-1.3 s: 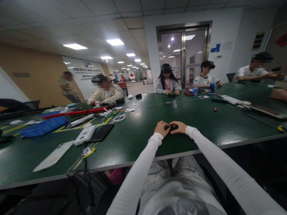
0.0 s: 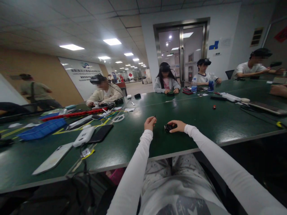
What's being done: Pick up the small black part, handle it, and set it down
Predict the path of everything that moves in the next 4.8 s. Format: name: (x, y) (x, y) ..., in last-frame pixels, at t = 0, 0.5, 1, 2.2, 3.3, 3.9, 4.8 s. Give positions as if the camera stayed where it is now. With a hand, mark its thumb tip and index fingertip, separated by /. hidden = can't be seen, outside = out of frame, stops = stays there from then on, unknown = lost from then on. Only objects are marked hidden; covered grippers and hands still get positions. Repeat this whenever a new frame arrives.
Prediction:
small black part: (170, 127) (165, 127) (127, 130) (114, 135) stops
left hand: (155, 119)/(154, 118) (165, 126)/(164, 125) (125, 130)/(124, 129) (113, 134)/(111, 133) stops

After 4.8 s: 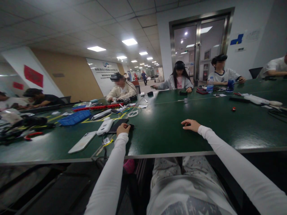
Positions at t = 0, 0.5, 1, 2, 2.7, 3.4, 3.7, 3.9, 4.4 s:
small black part: (130, 127) (134, 126) (171, 123) (183, 122) (183, 122) (152, 121) (135, 124) stops
left hand: (130, 126)/(128, 126) (134, 126)/(133, 125) (173, 123)/(172, 121) (180, 121)/(180, 119) (171, 114)/(170, 113) (152, 120)/(151, 118) (135, 122)/(133, 122) (133, 122)/(131, 122) (134, 124)/(133, 124)
right hand: (184, 128)/(182, 124) (184, 128)/(182, 124) (183, 128)/(181, 120) (183, 128)/(181, 119) (183, 127)/(181, 119) (184, 121)/(184, 118) (184, 123)/(183, 120) stops

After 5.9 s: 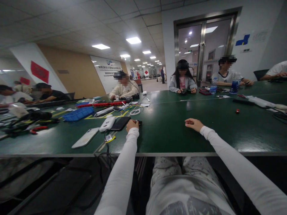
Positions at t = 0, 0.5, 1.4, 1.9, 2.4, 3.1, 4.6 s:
small black part: (139, 123) (139, 123) (139, 123) (139, 123) (139, 123) (142, 123) (185, 124)
left hand: (138, 122)/(136, 122) (138, 122)/(135, 123) (138, 123)/(135, 123) (138, 122)/(135, 122) (138, 122)/(136, 123) (141, 122)/(140, 122) (178, 117)/(177, 115)

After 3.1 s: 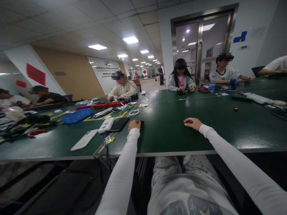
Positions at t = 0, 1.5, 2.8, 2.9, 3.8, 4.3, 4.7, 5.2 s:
small black part: (141, 123) (184, 123) (167, 120) (158, 119) (133, 125) stops
left hand: (140, 122)/(139, 123) (177, 116)/(176, 114) (169, 120)/(169, 118) (159, 119)/(159, 117) (131, 123)/(130, 123) stops

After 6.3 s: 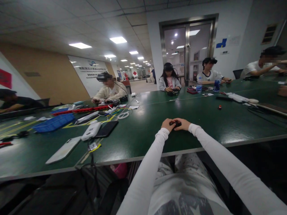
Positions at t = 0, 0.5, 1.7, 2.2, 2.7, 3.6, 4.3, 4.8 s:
small black part: (175, 124) (176, 123) (175, 121) (175, 122) (176, 123) (119, 128) (121, 129) (122, 129)
left hand: (175, 125)/(175, 122) (175, 124)/(175, 121) (175, 124)/(175, 120) (168, 116)/(167, 114) (175, 122)/(175, 120) (120, 126)/(119, 126) stops

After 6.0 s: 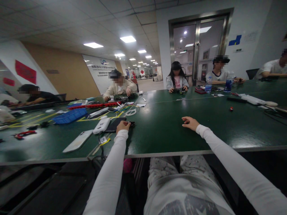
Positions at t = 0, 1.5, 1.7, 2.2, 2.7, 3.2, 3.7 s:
left hand: (130, 123)/(127, 124) (131, 124)/(130, 124) (131, 124)/(129, 124) (131, 124)/(130, 123) (134, 124)/(135, 124) (134, 125)/(136, 122) (135, 126)/(138, 125)

